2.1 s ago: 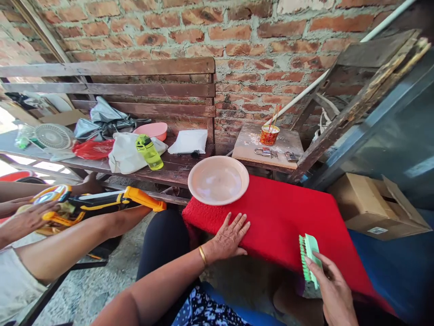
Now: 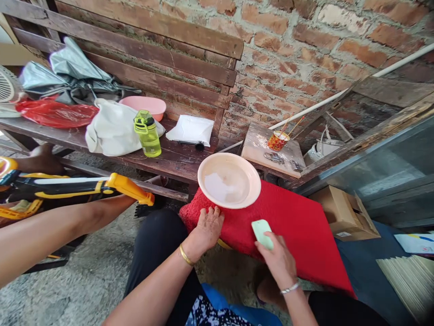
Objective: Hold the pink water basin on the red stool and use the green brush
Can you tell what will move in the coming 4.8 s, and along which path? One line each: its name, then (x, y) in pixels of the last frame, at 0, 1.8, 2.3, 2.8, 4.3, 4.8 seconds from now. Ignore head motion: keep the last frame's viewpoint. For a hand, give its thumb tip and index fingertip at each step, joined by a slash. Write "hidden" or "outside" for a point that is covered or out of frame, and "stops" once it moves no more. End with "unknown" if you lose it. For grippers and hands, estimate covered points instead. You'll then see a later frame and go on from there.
green scrub brush: (263, 235) (272, 240) (294, 250) (260, 216) (354, 269) (314, 245)
left hand: (218, 225)/(223, 214) (256, 280)/(272, 281) unknown
right hand: (260, 242)/(263, 236) (268, 247)/(271, 240) (288, 248)/(292, 246) (257, 220)/(261, 216) (346, 268)/(351, 269) (313, 254)/(313, 246)

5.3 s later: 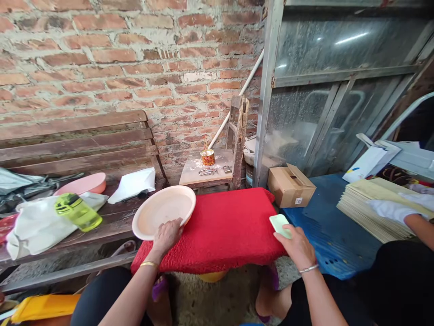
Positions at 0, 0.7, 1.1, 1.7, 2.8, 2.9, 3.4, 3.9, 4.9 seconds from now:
green scrub brush: (281, 226) (307, 237) (249, 272) (287, 276) (237, 229) (225, 233) (253, 217) (227, 210) (247, 190)
left hand: (180, 226)/(180, 226) (181, 226)/(181, 225) (181, 226)/(182, 226) (181, 227)/(182, 226) (183, 228)/(184, 225) (183, 228)/(184, 225) (181, 228)/(182, 226) (168, 221)/(172, 224) (164, 222)/(167, 228)
right hand: (277, 232)/(281, 228) (302, 239)/(309, 237) (265, 279)/(250, 266) (304, 286)/(290, 272) (236, 237)/(237, 231) (227, 240)/(226, 233) (247, 220)/(252, 217) (224, 215)/(229, 211) (246, 194)/(248, 191)

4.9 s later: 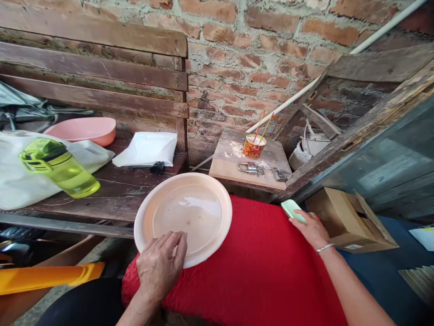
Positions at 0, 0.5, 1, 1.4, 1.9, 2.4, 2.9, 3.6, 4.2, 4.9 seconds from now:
green scrub brush: (294, 212) (343, 254) (348, 272) (333, 257) (325, 267) (259, 253) (314, 268) (255, 280) (223, 285) (234, 287)
left hand: (181, 236)/(182, 241) (181, 234)/(182, 238) (181, 231)/(181, 236) (181, 229)/(180, 236) (180, 229)/(180, 236) (185, 230)/(186, 237) (189, 231)/(190, 236) (190, 232)/(192, 235) (190, 232)/(193, 226) (190, 235)/(193, 229)
right hand: (292, 218)/(293, 212) (347, 248)/(343, 251) (355, 269)/(349, 268) (329, 268)/(328, 258) (324, 276)/(323, 263) (254, 256)/(260, 246) (300, 262)/(311, 257) (243, 283)/(255, 270) (213, 294)/(225, 274) (223, 295)/(236, 279)

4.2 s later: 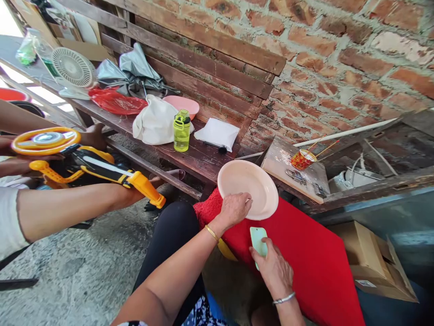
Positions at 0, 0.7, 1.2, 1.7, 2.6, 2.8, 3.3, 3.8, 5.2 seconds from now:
green scrub brush: (259, 244) (266, 249) (291, 274) (292, 269) (294, 260) (270, 240) (275, 242) (274, 243) (296, 237)
left hand: (250, 200)/(249, 198) (249, 202)/(248, 200) (248, 202)/(246, 201) (247, 202)/(245, 203) (247, 201)/(243, 205) (253, 209)/(248, 208) (247, 216)/(247, 216) (241, 214)/(242, 216) (233, 213)/(233, 215)
right hand: (252, 246)/(260, 240) (260, 249)/(267, 246) (283, 269)/(290, 267) unknown

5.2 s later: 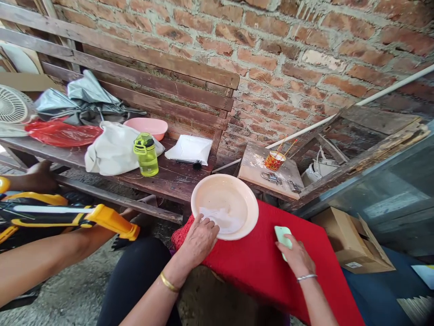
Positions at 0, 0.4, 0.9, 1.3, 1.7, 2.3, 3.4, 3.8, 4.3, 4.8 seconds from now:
green scrub brush: (283, 239) (256, 224) (347, 272) (296, 248) (320, 254) (303, 237) (337, 241) (262, 219) (345, 263) (357, 287)
pale pink water basin: (224, 206) (223, 207) (224, 207) (217, 204) (220, 206) (222, 206) (220, 207) (220, 205) (218, 205) (215, 203)
left hand: (214, 233)/(215, 235) (219, 238)/(222, 234) (209, 211)/(208, 208) (196, 202)/(185, 193) (198, 204)/(195, 198) (194, 208)/(194, 201) (191, 210)/(193, 204) (191, 210)/(193, 202) stops
right hand: (279, 240)/(284, 236) (253, 230)/(257, 224) (339, 269)/(346, 269) (299, 258)/(297, 246) (318, 257)/(321, 253) (301, 242)/(303, 238) (331, 237)/(338, 240) (262, 225)/(265, 221) (339, 263)/(344, 264) (352, 283)/(351, 283)

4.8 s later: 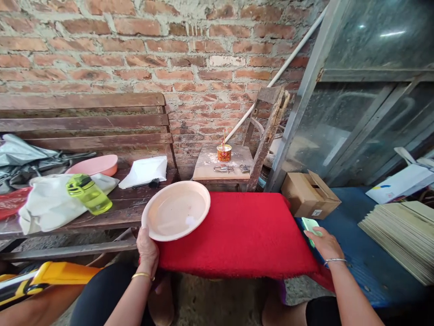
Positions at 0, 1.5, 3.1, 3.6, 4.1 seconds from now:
green scrub brush: (311, 229) (285, 222) (216, 223) (222, 225) (254, 235)
right hand: (305, 228)/(309, 228) (281, 226)/(285, 223) (207, 223)/(219, 222) (217, 222)/(224, 220) (250, 233)/(257, 229)

